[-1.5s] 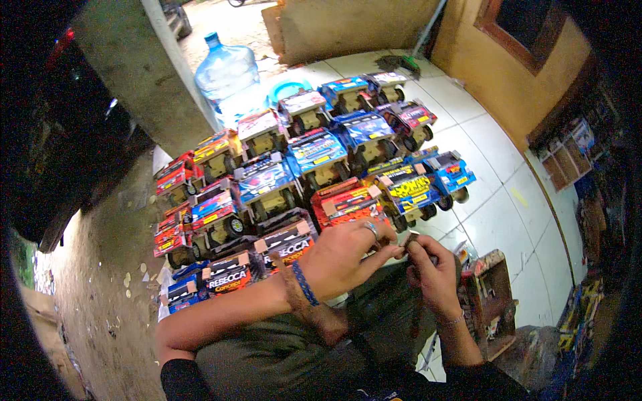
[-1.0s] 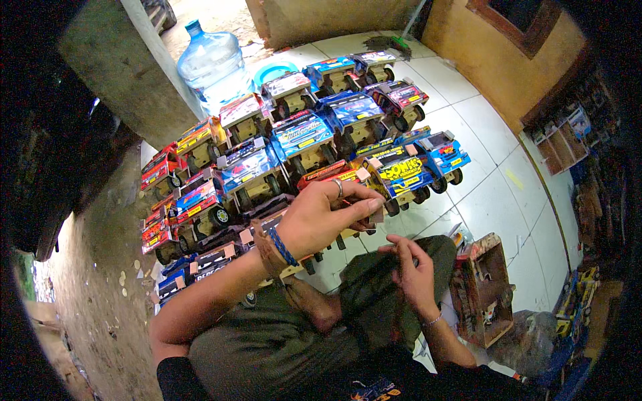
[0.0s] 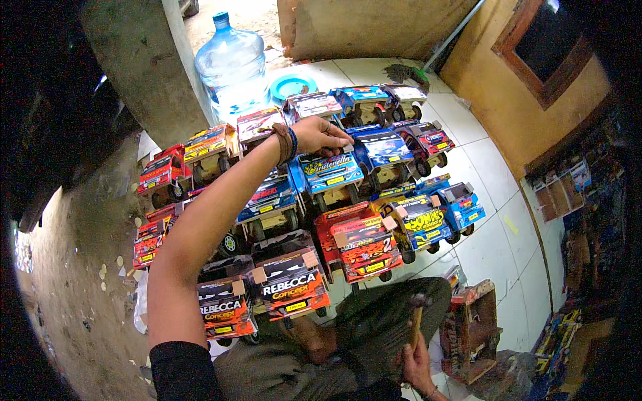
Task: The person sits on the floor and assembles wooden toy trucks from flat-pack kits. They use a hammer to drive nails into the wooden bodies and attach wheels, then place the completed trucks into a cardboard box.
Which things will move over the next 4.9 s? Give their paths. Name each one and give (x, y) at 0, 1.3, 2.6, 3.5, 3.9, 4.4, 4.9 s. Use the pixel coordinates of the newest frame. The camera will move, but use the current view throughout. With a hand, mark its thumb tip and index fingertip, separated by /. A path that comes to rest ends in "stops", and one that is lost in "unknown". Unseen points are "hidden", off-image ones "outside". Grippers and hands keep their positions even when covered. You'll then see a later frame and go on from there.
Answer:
wooden-handled hammer: (414, 333) (381, 153) (387, 159) (476, 251) (511, 349) (486, 375) (482, 381)
left hand: (348, 141)/(351, 144) (353, 141)/(354, 144) (351, 141)/(353, 143) (344, 141)/(342, 141) (329, 135)/(330, 133) (318, 132)/(320, 126) (309, 126)/(311, 120)
right hand: (404, 343)/(411, 325) (396, 174)/(390, 141) (395, 183)/(391, 150) (462, 254)/(467, 253) (524, 324)/(529, 317) (482, 360)/(492, 359) (479, 356)/(479, 356)

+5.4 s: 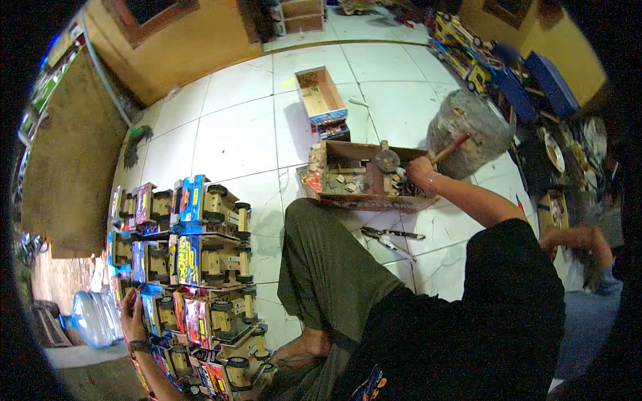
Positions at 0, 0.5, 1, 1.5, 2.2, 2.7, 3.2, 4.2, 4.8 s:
wooden-handled hammer: (437, 157) (431, 132) (260, 236) (247, 246) (245, 262) (297, 270) (340, 291) (177, 268) (135, 295)
small wooden piece: hidden hidden (212, 267) (191, 272) (201, 280) (167, 304) (135, 321) (149, 311) (150, 312)
left hand: (136, 300)/(131, 289) (115, 277)/(111, 273) (246, 299)/(221, 281) (195, 292)/(179, 289) (211, 296)/(203, 283) (168, 314)/(173, 306) (136, 324)/(134, 320) (145, 311)/(146, 309) (146, 311)/(147, 309)
right hand: (410, 176)/(415, 177) (407, 148)/(403, 146) (222, 265)/(220, 255) (204, 275)/(205, 265) (212, 282)/(204, 271) (259, 267)/(262, 269) (332, 305)/(332, 301) (183, 292)/(167, 268) (149, 300)/(139, 288)

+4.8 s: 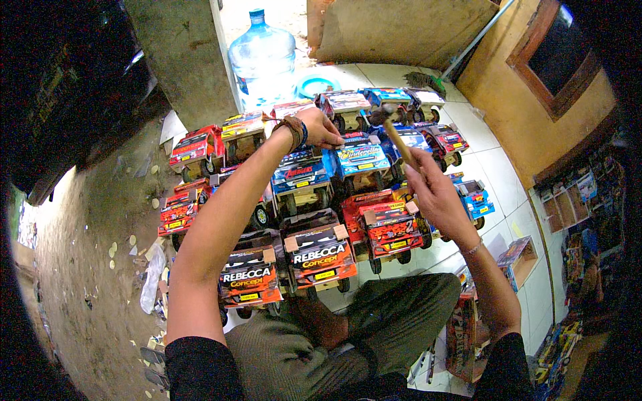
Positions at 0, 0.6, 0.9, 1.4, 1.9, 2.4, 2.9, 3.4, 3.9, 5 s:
wooden-handled hammer: (403, 150) (383, 150) (381, 149) (378, 157) (377, 158) (488, 210) (467, 339) outside outside outside
black Free Fire toy truck: (516, 263) (516, 263) (516, 263) (516, 263) (516, 263) (516, 263) (516, 263) (516, 263) (516, 263) (479, 198)
left hand: (343, 144)/(338, 141) (345, 143)/(340, 140) (344, 144)/(338, 141) (344, 144)/(338, 141) (342, 144)/(337, 140) (327, 141)/(326, 138) (329, 133)/(328, 127) (432, 157)/(434, 147) (489, 262)/(493, 253) (489, 161)/(484, 161)
right hand: (409, 172)/(409, 155) (395, 171)/(384, 141) (392, 174)/(379, 138) (393, 178)/(376, 146) (390, 176)/(374, 143) (482, 201)/(485, 199) (461, 334)/(461, 339) (415, 396)/outside (420, 392)/(424, 396) outside

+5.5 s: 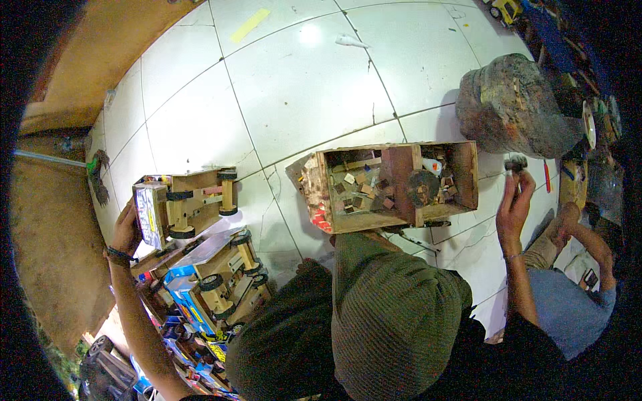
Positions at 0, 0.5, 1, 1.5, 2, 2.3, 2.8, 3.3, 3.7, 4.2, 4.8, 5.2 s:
wooden-handled hammer: (516, 190) (397, 149) (377, 148) (289, 189) (172, 237) (179, 259) (260, 189) (297, 170) (235, 154) (192, 160) (154, 170) (135, 186)
small wooden piece: hidden hidden hidden hidden (148, 255) (139, 252) (134, 183) (143, 176) (145, 174) stops
left hand: (134, 203)/(143, 192) (137, 193)/(138, 176) (131, 203)/(130, 185) (158, 237)/(172, 214) (132, 266)/(136, 248) (129, 260)/(124, 252) (121, 187)/(130, 177) (130, 179)/(140, 170) (133, 177)/(140, 169) stops
right hand: (511, 179)/(520, 169) (368, 199)/(371, 191) (368, 190)/(370, 184) (251, 237)/(265, 205) (147, 263)/(157, 243) (136, 260)/(149, 255) (189, 148)/(200, 149) (281, 182)/(277, 150) (248, 199)/(234, 148) (202, 188)/(187, 149) (178, 183)/(154, 157) (166, 183)/(127, 185)

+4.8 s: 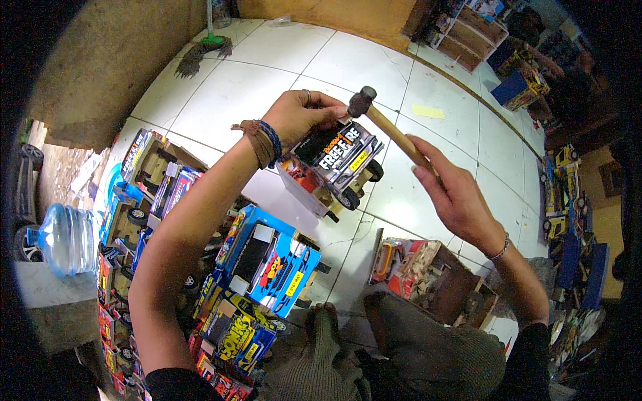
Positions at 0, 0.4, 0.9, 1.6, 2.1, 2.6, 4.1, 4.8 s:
wooden-handled hammer: (403, 143) (391, 132) (386, 144) (389, 136) (539, 189) (511, 306) (478, 343) (517, 283)
small wooden piece: hidden hidden hidden hidden hidden hidden (475, 307) (501, 273)
left hand: (343, 110)/(340, 111) (337, 112)/(339, 110) (339, 115)/(338, 110) (336, 117)/(338, 109) (335, 112)/(332, 111) (307, 108)/(312, 95) (294, 89)/(298, 85) (504, 289)/(508, 263)
right hand: (418, 176)/(413, 138) (417, 167)/(396, 125) (420, 176)/(394, 136) (420, 175)/(398, 137) (530, 207)/(546, 170) (516, 286)/(513, 286) (473, 315)/(469, 316) (505, 284)/(502, 272)

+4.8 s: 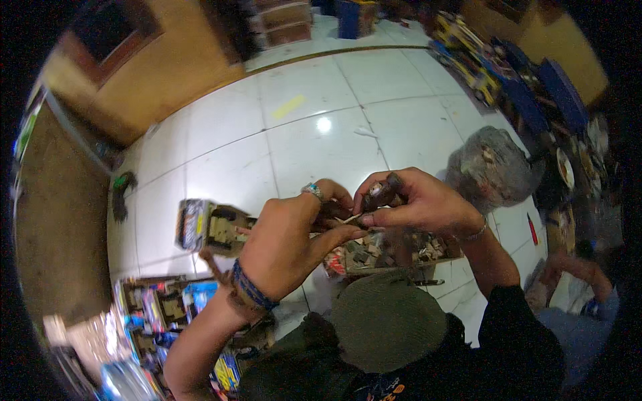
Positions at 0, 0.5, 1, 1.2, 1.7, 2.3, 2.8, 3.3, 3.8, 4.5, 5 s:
wooden-handled hammer: (393, 209) (369, 186) (369, 186) (356, 183) (314, 184) (226, 206) (209, 217) (199, 209) (274, 148) (437, 217) (423, 204)
small wooden piece: (350, 219) (173, 224) (184, 229) (191, 230) (195, 231) (194, 228) (193, 230) (194, 230) hidden hidden hidden
left hand: (358, 233)/(346, 206) (169, 230)/(170, 225) (178, 231)/(182, 230) (185, 230)/(189, 231) (186, 230)/(190, 231) (186, 228)/(191, 228) (186, 228)/(190, 228) (185, 229)/(190, 229) (178, 237)/(181, 237) (369, 246)/(371, 241) (379, 254)/(374, 241)
right hand: (371, 222)/(363, 212) (339, 105)/(325, 107) (352, 128)/(338, 134) (347, 171)/(337, 173) (315, 210)/(307, 184) (247, 220)/(231, 194) (238, 215)/(207, 206) (236, 213)/(206, 204) (267, 189)/(271, 156) (400, 215)/(399, 199) (394, 200)/(393, 188)

